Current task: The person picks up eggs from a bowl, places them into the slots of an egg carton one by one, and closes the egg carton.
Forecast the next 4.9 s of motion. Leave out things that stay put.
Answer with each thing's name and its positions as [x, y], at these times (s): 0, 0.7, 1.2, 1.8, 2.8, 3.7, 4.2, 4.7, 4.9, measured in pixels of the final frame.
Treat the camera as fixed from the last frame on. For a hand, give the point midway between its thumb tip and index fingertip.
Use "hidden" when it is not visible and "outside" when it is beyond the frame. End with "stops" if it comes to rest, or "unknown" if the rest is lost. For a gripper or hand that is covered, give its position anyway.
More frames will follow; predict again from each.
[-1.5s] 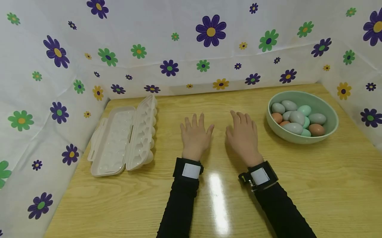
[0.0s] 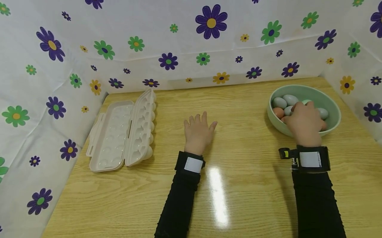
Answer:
white plastic egg carton: [125, 132] [125, 132] [125, 132] [125, 132] [125, 132] [125, 132] [126, 131] [131, 129] [134, 127]
left hand: [203, 117] [200, 118] [200, 119] [192, 117] [124, 110] [92, 139] [89, 140] unknown
right hand: [275, 116] [278, 121] [279, 124] stops

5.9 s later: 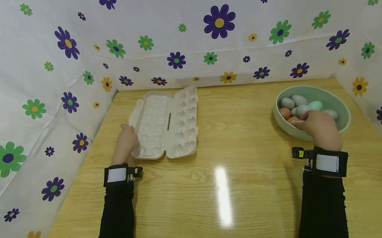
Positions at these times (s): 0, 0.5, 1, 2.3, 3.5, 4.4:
white plastic egg carton: [166, 124] [177, 124] [187, 124] [218, 124] [229, 124] [231, 123]
left hand: [126, 126] [137, 123] [147, 120] [183, 116] [195, 112] [194, 110]

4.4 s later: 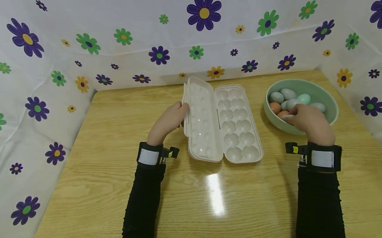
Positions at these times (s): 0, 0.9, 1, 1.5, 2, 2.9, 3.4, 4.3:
white plastic egg carton: [221, 122] [218, 127] [217, 127] [217, 129] [213, 135] stops
gray egg: [288, 118] [289, 116] [289, 116] [288, 114] [289, 106] [262, 91] [243, 85] [233, 85]
left hand: [182, 109] [180, 103] [180, 103] [179, 104] [175, 106] stops
right hand: [275, 117] [276, 115] [275, 115] [275, 113] [273, 108] [249, 93] [231, 87] [222, 88]

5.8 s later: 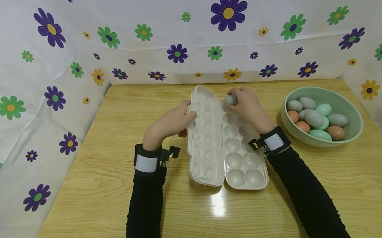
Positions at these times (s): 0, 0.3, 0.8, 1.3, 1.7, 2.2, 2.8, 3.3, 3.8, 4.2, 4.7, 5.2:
gray egg: [232, 100] [230, 102] [229, 105] [229, 106] [229, 106] [229, 106] [229, 104] [229, 107] stops
right hand: [219, 102] [218, 104] [217, 107] [218, 107] [219, 107] [219, 107] [219, 105] [219, 106] [219, 106] [219, 105] [225, 103] [241, 101]

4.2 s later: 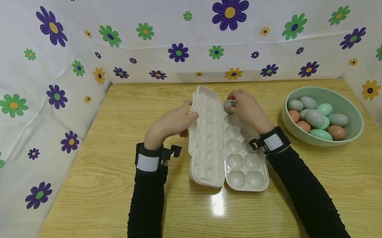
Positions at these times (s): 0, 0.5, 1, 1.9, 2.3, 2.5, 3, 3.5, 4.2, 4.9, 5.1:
gray egg: [315, 118] [315, 118] [315, 118] [315, 118] [315, 118] [315, 118] [314, 116] [314, 116] [314, 112] [313, 104] [312, 103]
right hand: [220, 105] [226, 102] [242, 101] [288, 104] [299, 110] [300, 113] [299, 116] [300, 116] [298, 112] [297, 105] [296, 105]

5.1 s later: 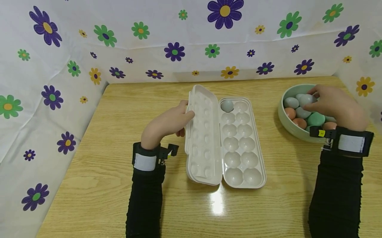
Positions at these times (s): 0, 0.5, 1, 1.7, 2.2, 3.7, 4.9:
gray egg: [307, 100] [304, 100] [297, 99] [282, 98] [268, 99] [248, 104] [237, 108]
right hand: [292, 102] [289, 102] [282, 100] [269, 99] [255, 101] [238, 106] [228, 110]

